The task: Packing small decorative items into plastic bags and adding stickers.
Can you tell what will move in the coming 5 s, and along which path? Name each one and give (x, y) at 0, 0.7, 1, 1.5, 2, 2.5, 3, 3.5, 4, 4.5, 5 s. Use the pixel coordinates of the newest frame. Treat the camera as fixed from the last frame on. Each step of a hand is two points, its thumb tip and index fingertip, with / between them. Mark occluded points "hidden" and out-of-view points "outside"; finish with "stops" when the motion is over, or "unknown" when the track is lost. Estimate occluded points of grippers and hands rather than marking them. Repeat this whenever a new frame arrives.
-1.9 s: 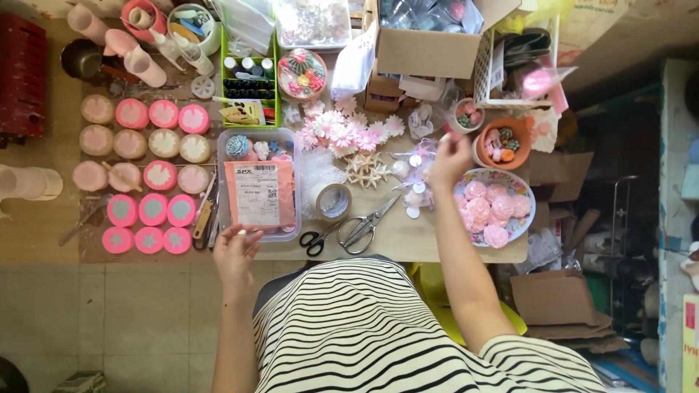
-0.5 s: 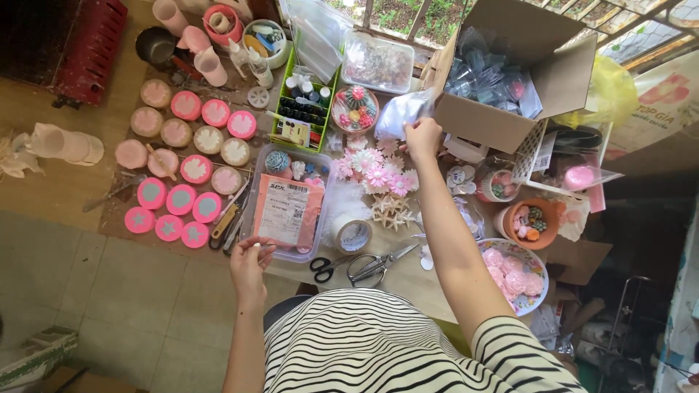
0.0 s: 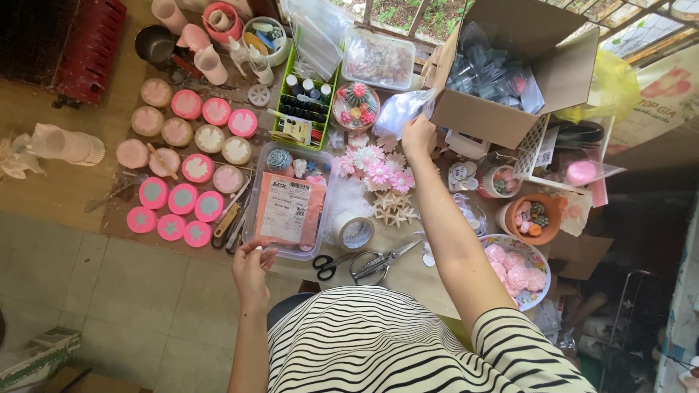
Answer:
plastic pack of white mesh pouches: (400, 111) (404, 120) (408, 133) (408, 159) (401, 141) (407, 119) stops
small sheer drawstring pouch: hidden hidden hidden (369, 227) (296, 253) (310, 261) (350, 295) (361, 288) (328, 277) (292, 280) (290, 286)
left hand: (257, 250)/(258, 243) (263, 246)/(264, 240) (274, 237)/(274, 230) (356, 231)/(360, 230) (293, 252)/(293, 258) (310, 254)/(305, 263) (350, 286)/(341, 292) (372, 310)/(360, 272) (334, 291)/(327, 263) (305, 288)/(288, 269) (304, 291)/(289, 275)
right hand: (410, 121)/(414, 124) (410, 126)/(411, 127) (430, 132)/(433, 128) (399, 222)/(395, 216) (413, 155)/(418, 158) (369, 188)/(383, 170) (356, 296)/(353, 290) (368, 295)/(365, 289) (410, 191)/(413, 197) (404, 178)/(407, 184) (413, 167)/(414, 175)

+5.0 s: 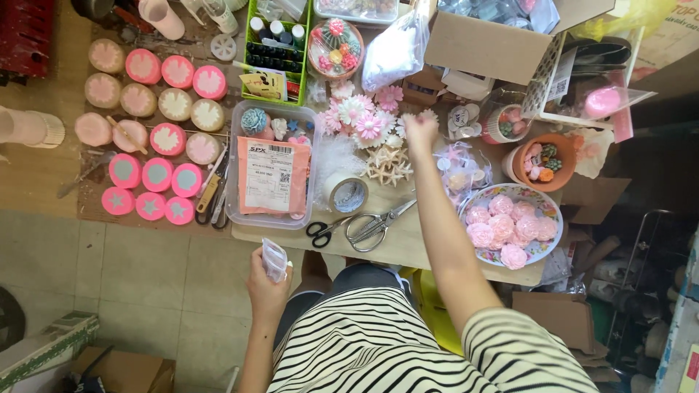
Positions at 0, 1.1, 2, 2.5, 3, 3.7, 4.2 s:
small sheer drawstring pouch: (274, 260) (281, 261) (285, 258) (283, 268) (288, 269) (310, 247) (361, 226)
small cream starfish ornament: hidden hidden hidden hidden hidden (386, 182) (416, 210)
left hand: (290, 264)/(272, 248) (295, 267)/(277, 250) (299, 263)/(280, 248) (296, 272)/(277, 255) (300, 276)/(282, 259) (338, 253)/(308, 231) (369, 232)/(347, 204)
right hand: (405, 115)/(408, 124) (379, 151)/(387, 140) (370, 164)/(388, 140) (374, 154)/(385, 129) (388, 114)/(382, 93) (387, 185)/(389, 177) (426, 211)/(433, 207)

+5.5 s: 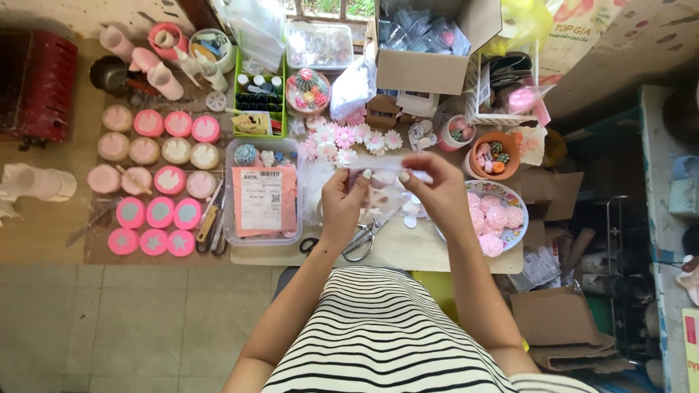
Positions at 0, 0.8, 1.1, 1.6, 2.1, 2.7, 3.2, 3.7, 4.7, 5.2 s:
small sheer drawstring pouch: (381, 191) (366, 198) (360, 195) (359, 199) (357, 254) (364, 225) (364, 220) (365, 214) stops
small cream starfish ornament: (378, 199) (365, 202) (359, 203) (357, 205) (355, 258) hidden hidden (365, 218) stops
left hand: (369, 176)/(376, 177) (326, 169)/(349, 161) (315, 168)/(337, 163) (320, 171)/(339, 171) (353, 222)/(359, 230) (363, 199)/(365, 195) (363, 190)/(367, 187) (361, 181)/(371, 179) (364, 179)/(363, 181) (363, 180)/(365, 180)
right hand: (398, 180)/(399, 164) (413, 174)/(406, 179) (417, 180)/(412, 182) (401, 180)/(401, 180) (358, 227)/(359, 227) (364, 196)/(364, 190) (364, 189)/(365, 184) (369, 182)/(367, 182) (372, 185)/(372, 181) (377, 194)/(368, 182)

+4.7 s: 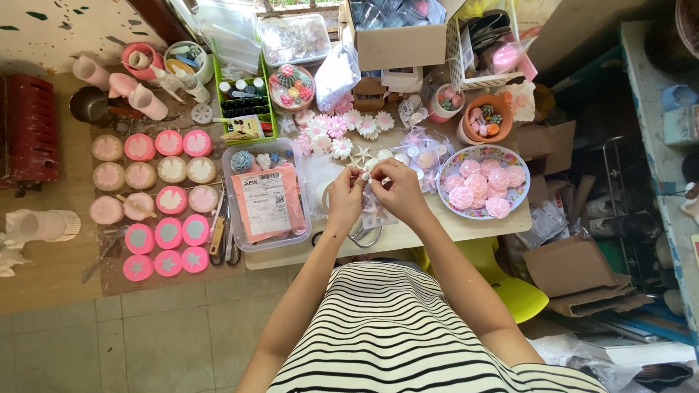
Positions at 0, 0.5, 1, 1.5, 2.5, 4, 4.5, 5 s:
small sheer drawstring pouch: (369, 207) (371, 205) (370, 192) (372, 199) (373, 203) (378, 190) stops
small cream starfish ornament: (370, 214) (373, 211) (370, 201) hidden hidden (376, 194) stops
left hand: (365, 175)/(364, 177) (363, 176)/(365, 175) (352, 167)/(354, 166) (364, 179)/(353, 163) (368, 186)/(364, 172) (362, 171)/(362, 168) (344, 166)/(348, 168) (335, 169)/(335, 166)
right hand: (374, 180)/(373, 176) (380, 188)/(369, 178) (376, 177)/(375, 171) (383, 170)/(384, 167) (380, 174)/(382, 172) (404, 172)/(406, 168) (409, 172)/(409, 171) (412, 165)/(414, 165)

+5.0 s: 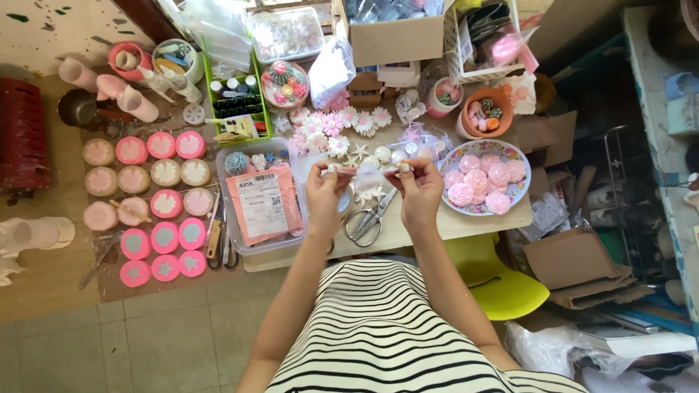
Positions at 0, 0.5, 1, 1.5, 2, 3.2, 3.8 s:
small sheer drawstring pouch: (369, 188) (363, 185) (341, 202) (344, 213) (347, 218) (380, 251) (385, 250)
left hand: (328, 170)/(328, 168) (359, 172)/(361, 174) (351, 171)/(352, 172) (346, 172)/(347, 175) (347, 175)/(349, 177) (403, 198)/(407, 202) (408, 196)/(413, 200)
right hand: (407, 165)/(408, 165) (370, 168)/(369, 162) (409, 196)/(412, 194) (400, 187)/(408, 184) (416, 184)/(417, 184) (432, 205)/(418, 195) (427, 201)/(429, 196)

